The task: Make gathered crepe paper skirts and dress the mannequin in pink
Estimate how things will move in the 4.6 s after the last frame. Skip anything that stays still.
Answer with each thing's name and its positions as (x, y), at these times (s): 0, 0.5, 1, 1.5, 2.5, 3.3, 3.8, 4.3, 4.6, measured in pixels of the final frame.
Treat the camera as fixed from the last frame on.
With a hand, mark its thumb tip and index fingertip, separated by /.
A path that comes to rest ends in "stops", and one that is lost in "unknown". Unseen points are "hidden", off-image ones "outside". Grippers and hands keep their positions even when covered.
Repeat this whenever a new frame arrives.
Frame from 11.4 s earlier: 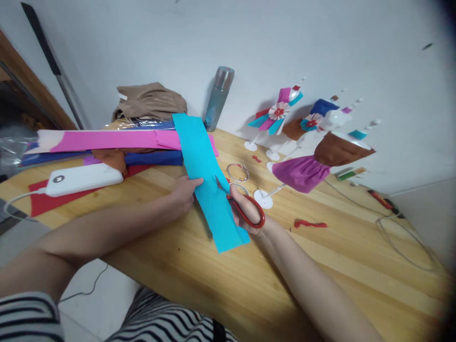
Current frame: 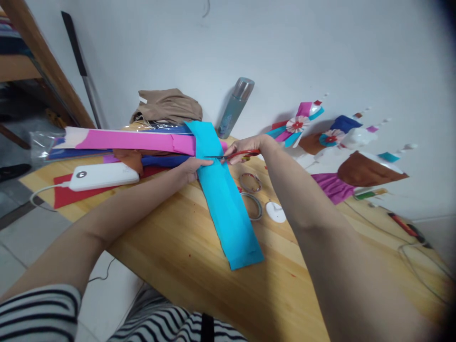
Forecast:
red and yellow scissors: (234, 156) (236, 155) (233, 158) (229, 160) (232, 167) (209, 195) (205, 196) (185, 180) (185, 180)
long folded turquoise crepe paper: (220, 192) (221, 192) (221, 192) (221, 193) (226, 190) (228, 202) stops
short turquoise crepe paper piece: hidden hidden hidden hidden (219, 212) (186, 211) (191, 207) (221, 200) (261, 209)
right hand: (230, 166)/(222, 165) (231, 167)/(226, 165) (229, 169)/(222, 166) (227, 173)/(227, 168) (222, 175)/(229, 171) (211, 197)/(210, 195) (209, 222)/(204, 206) (236, 201)/(221, 196) (265, 199)/(254, 185)

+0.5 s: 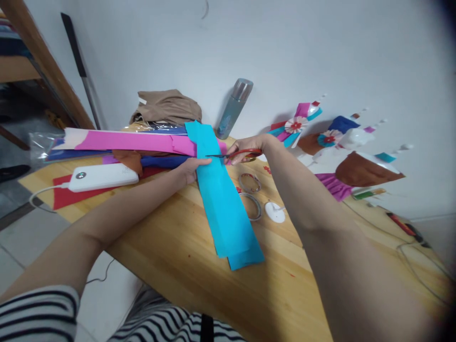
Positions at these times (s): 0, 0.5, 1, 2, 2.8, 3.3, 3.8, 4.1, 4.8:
red and yellow scissors: (235, 156) (232, 158) (228, 161) (231, 168) (210, 197) (206, 199) (203, 205) stops
long folded turquoise crepe paper: (220, 193) (220, 193) (221, 193) (225, 191) (227, 203) stops
short turquoise crepe paper piece: hidden hidden hidden (219, 212) (185, 211) (190, 208) (220, 201) (260, 210) (336, 279)
right hand: (231, 167)/(226, 166) (228, 169)/(221, 167) (227, 173)/(226, 168) (221, 175)/(228, 172) (210, 197)/(209, 195) (208, 222)/(203, 206) (234, 201)/(220, 197) (263, 200)/(253, 185) (338, 279)/(329, 285)

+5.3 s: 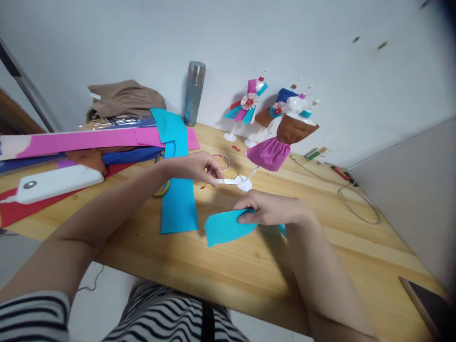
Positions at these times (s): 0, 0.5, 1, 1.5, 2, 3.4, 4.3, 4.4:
short turquoise crepe paper piece: (237, 223) (225, 225) stops
white tape roll: (225, 181) (229, 182) (230, 177) (233, 168) (232, 172) (223, 166) (223, 171) (222, 170)
left hand: (218, 187)/(222, 185) (226, 188)/(232, 187) (231, 151)/(227, 171) (225, 172)/(222, 177) (224, 177)/(221, 184) (214, 173)/(211, 179) (219, 177)/(218, 182) (220, 176)/(218, 181)
right hand: (236, 222)/(246, 228) (238, 174)/(235, 182) (249, 164)/(248, 180) (260, 152)/(247, 167) (243, 172)/(242, 159) (225, 175)/(229, 162) (236, 168)/(232, 171) (241, 167)/(238, 172)

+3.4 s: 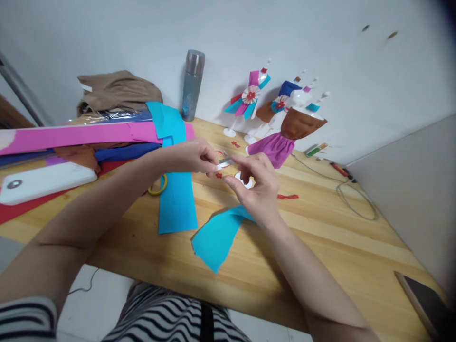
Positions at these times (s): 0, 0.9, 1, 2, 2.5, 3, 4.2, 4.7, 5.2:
white tape roll: (225, 164) (225, 170) (224, 169) (230, 176) (243, 164) (248, 158) (237, 165) (243, 155) (247, 153)
left hand: (215, 171)/(212, 178) (220, 176)/(219, 182) (221, 175)/(219, 180) (231, 165)/(217, 179) (224, 166)/(231, 164) (227, 168)/(228, 167) (225, 163)/(225, 166) (229, 161)/(235, 152) (232, 163)/(238, 158)
right hand: (226, 173)/(231, 160) (238, 167)/(234, 170) (244, 165)/(240, 171) (248, 165)/(240, 173) (267, 159)/(259, 165) (266, 152)/(261, 164) (255, 166)/(243, 168) (248, 164)/(237, 163) (250, 163)/(240, 164)

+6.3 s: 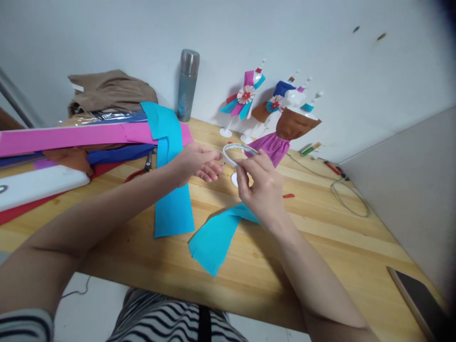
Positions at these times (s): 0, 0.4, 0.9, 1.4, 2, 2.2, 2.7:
white tape roll: (240, 156) (238, 158) (232, 165) (235, 164) (232, 165) stops
left hand: (221, 154)/(224, 163) (226, 162)/(222, 172) (223, 163)/(222, 168) (219, 155)/(214, 160) (216, 157)/(203, 157) (214, 155)/(202, 157) (214, 157)/(207, 159)
right hand: (239, 167)/(231, 167) (238, 169)/(228, 170) (239, 167)/(234, 171) (280, 149)/(247, 165) (252, 176)/(243, 176) (248, 180)/(241, 175) (243, 179)/(237, 181)

